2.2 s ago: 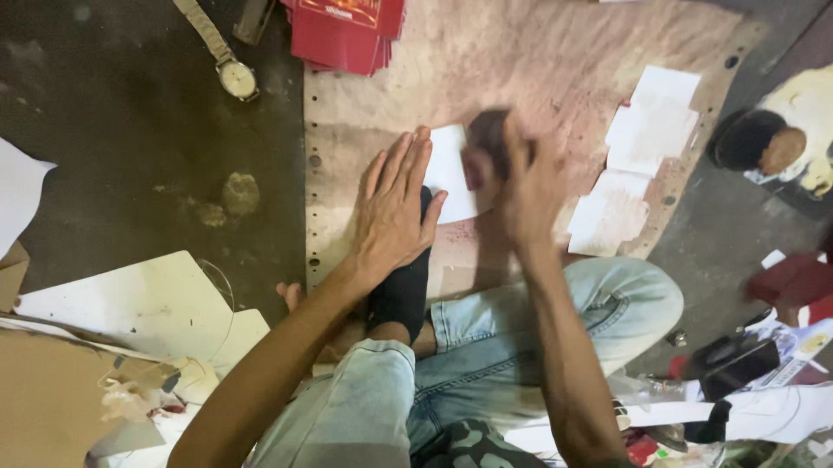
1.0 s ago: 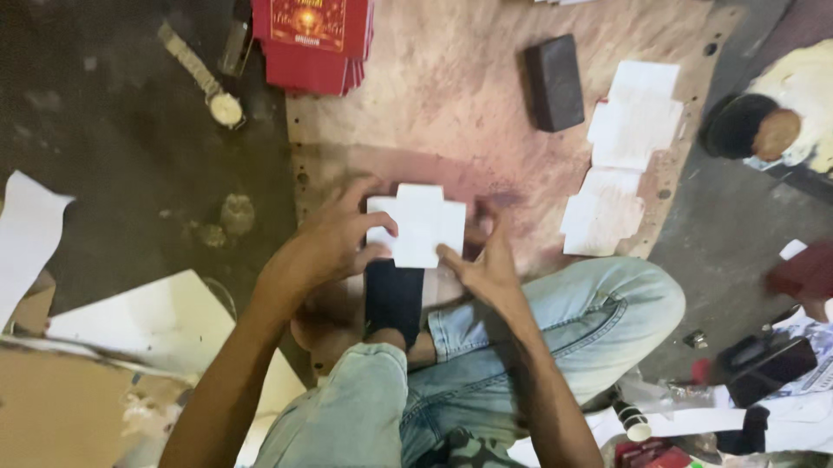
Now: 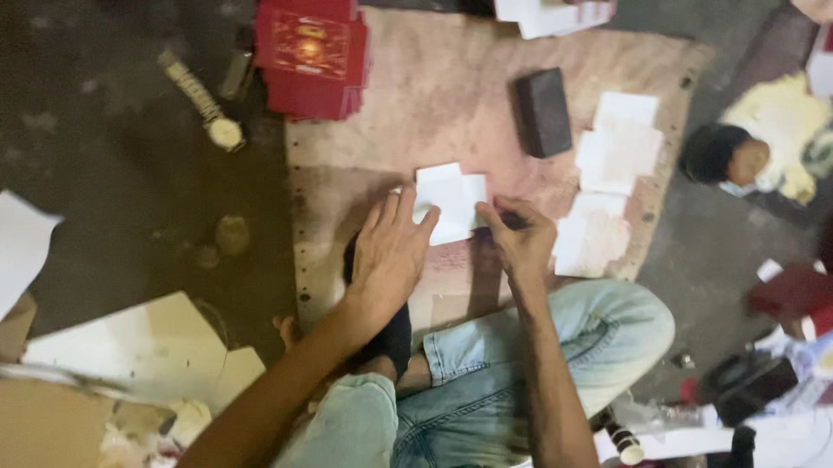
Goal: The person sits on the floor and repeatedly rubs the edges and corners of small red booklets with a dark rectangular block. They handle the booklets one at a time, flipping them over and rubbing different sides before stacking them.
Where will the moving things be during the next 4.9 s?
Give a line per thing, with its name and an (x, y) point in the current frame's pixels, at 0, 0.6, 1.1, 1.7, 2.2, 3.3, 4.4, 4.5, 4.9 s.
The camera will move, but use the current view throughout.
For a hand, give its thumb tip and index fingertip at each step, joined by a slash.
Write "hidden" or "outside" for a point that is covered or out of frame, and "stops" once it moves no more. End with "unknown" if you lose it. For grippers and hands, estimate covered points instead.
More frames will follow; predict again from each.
dark rectangular block: (543, 113) (543, 113) (543, 113) (543, 113) (543, 113) (543, 113) (505, 174) (475, 189) (495, 176)
red and white card box blank: (445, 204) (405, 203) (431, 206) (433, 206) stops
left hand: (418, 242)/(431, 207) (399, 220)/(392, 208) (440, 223)/(430, 194) (447, 215)/(424, 177) (457, 196)/(427, 159) (435, 286)/(460, 228) (449, 274)/(446, 223) (446, 273)/(442, 221) (442, 271)/(439, 221)
right hand: (471, 209)/(484, 203) (411, 240)/(414, 218) (454, 246)/(452, 202) (486, 154)/(496, 114) (727, 229)/(769, 207) (446, 222)/(463, 205) (494, 160)/(527, 133) (484, 177)/(513, 153) (485, 177)/(509, 154)

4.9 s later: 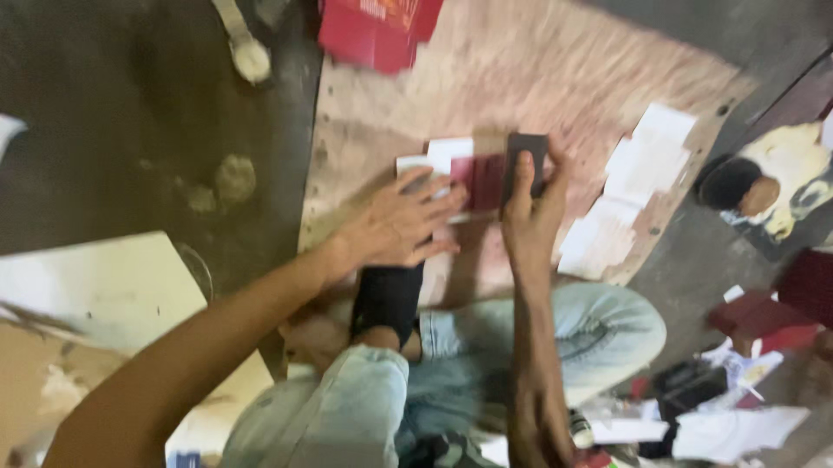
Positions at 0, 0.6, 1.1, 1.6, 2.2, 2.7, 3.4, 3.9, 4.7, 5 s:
dark rectangular block: (526, 166) (501, 153) (590, 104) stops
red and white card box blank: (453, 178) (450, 179) (464, 221) (429, 233) (426, 229) (452, 188) (431, 192) (457, 181) (456, 186) (459, 193)
left hand: (451, 252)/(455, 201) (454, 232)/(447, 179) (464, 233)/(483, 195) (368, 246)/(398, 221) (381, 246)/(417, 218) (435, 233)/(446, 191) (426, 205)/(426, 196) (468, 197)/(450, 189) (476, 187)/(454, 167) (480, 194)/(459, 177)
right hand: (513, 165)/(539, 146) (491, 161)/(525, 127) (483, 221)/(483, 205) (439, 266)/(484, 184) (457, 255)/(486, 216) (487, 205)/(495, 194) (434, 218)/(445, 181) (475, 226)/(475, 182) (626, 215)/(625, 204) (614, 195)/(599, 186)

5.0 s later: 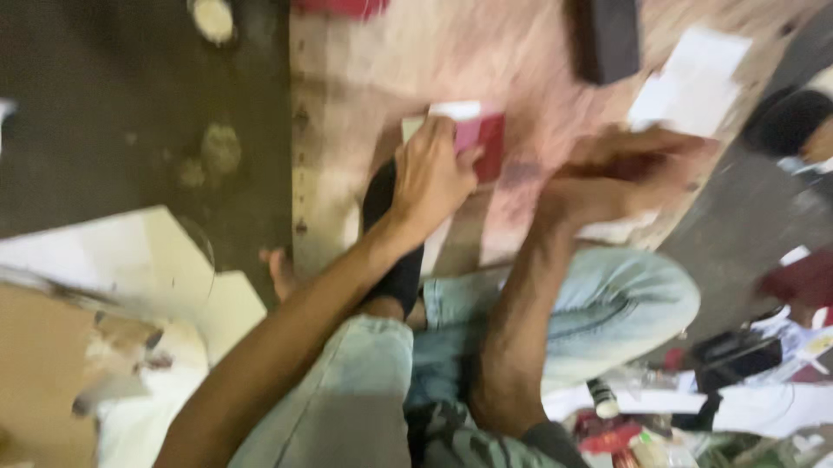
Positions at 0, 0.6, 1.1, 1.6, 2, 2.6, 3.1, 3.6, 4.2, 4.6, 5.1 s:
dark rectangular block: (607, 34) (607, 34) (607, 34) (600, 45) (516, 136) (486, 135) (498, 118) (601, 39) (605, 29) (602, 44) (602, 44)
red and white card box blank: (459, 143) (452, 139) (454, 149) (458, 147) (452, 145) (438, 144) (447, 149) (500, 83) outside outside hidden
red and white card box blank: outside outside outside outside outside outside outside outside outside (421, 188) (418, 185)
left hand: (484, 142)/(459, 124) (443, 198)/(476, 150) (452, 228)/(477, 158) (460, 220)/(468, 162) (454, 219)/(459, 165) (446, 212)/(446, 167) (445, 187)/(428, 131) (476, 72)/(472, 18) outside (380, 210)/(407, 187) (374, 209)/(400, 184)
right hand: (638, 131)/(622, 122) (455, 168)/(480, 160) (596, 137)/(612, 133) (577, 37)/(620, 9) (508, 131)/(552, 108) (492, 129)/(528, 98) (501, 133)/(526, 89) (552, 85)/(564, 45) outside (451, 199)/(484, 141) (464, 221)/(459, 130)

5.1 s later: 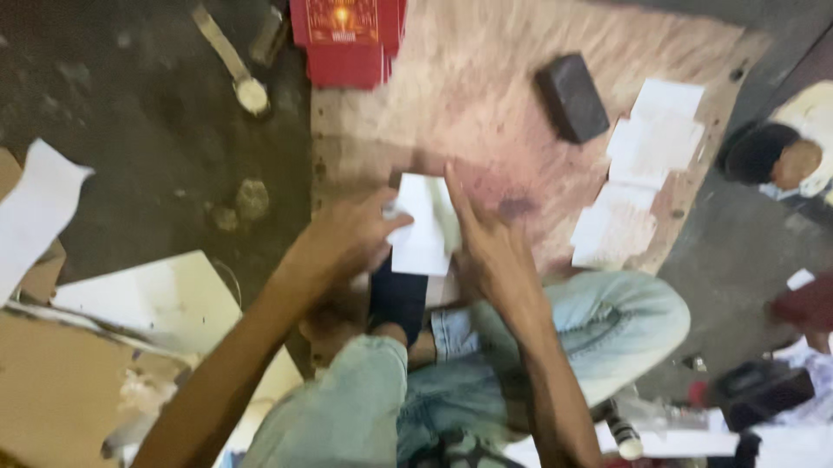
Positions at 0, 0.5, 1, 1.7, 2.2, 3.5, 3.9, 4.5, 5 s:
dark rectangular block: (573, 97) (573, 97) (573, 97) (573, 97) (573, 97) (573, 97) (573, 97) (573, 97) (495, 170)
red and white card box blank: (423, 224) (457, 186) (443, 181) (449, 188) (451, 187) (454, 180) (457, 180) (460, 184) (451, 184)
left hand: (385, 247)/(407, 224) (415, 212)/(428, 183) (447, 199)/(438, 182) (451, 241)/(480, 199) (466, 238)/(497, 190) (459, 285)/(470, 234) (464, 248)/(443, 207) (483, 228)/(507, 156) (465, 232)/(462, 164)
right hand: (467, 255)/(456, 174) (492, 196)/(501, 195) (453, 209)/(459, 205) (470, 205)/(474, 174) (566, 175)/(589, 142) (537, 103)/(533, 99) (483, 189)/(489, 176) (454, 122)/(471, 80) (504, 158)/(540, 129)

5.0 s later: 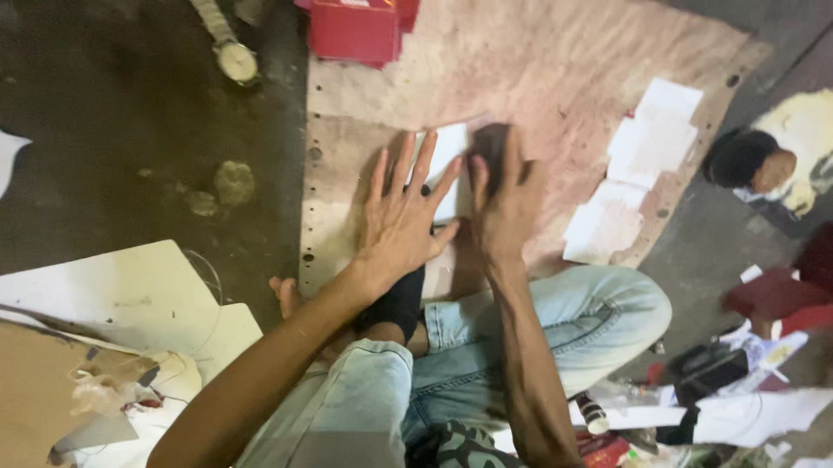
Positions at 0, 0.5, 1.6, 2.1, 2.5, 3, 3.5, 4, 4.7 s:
dark rectangular block: (492, 159) (521, 166) (584, 74) stops
red and white card box blank: (449, 173) (453, 173) (437, 204) (479, 192) (423, 213) (426, 206) (446, 155) (420, 157) (446, 169)
left hand: (460, 223)/(463, 152) (454, 225)/(454, 148) (432, 195)/(439, 179) (445, 211)/(438, 165) (375, 234)/(407, 205) (393, 229)/(416, 204) (439, 211)/(446, 164) (407, 176)/(406, 162) (461, 186)/(454, 161)
right hand: (503, 148)/(541, 120) (508, 155)/(543, 124) (446, 213)/(452, 194) (512, 199)/(537, 163) (451, 251)/(453, 172) (462, 209)/(457, 207) (472, 192)/(483, 168) (411, 196)/(417, 177) (474, 219)/(477, 173)

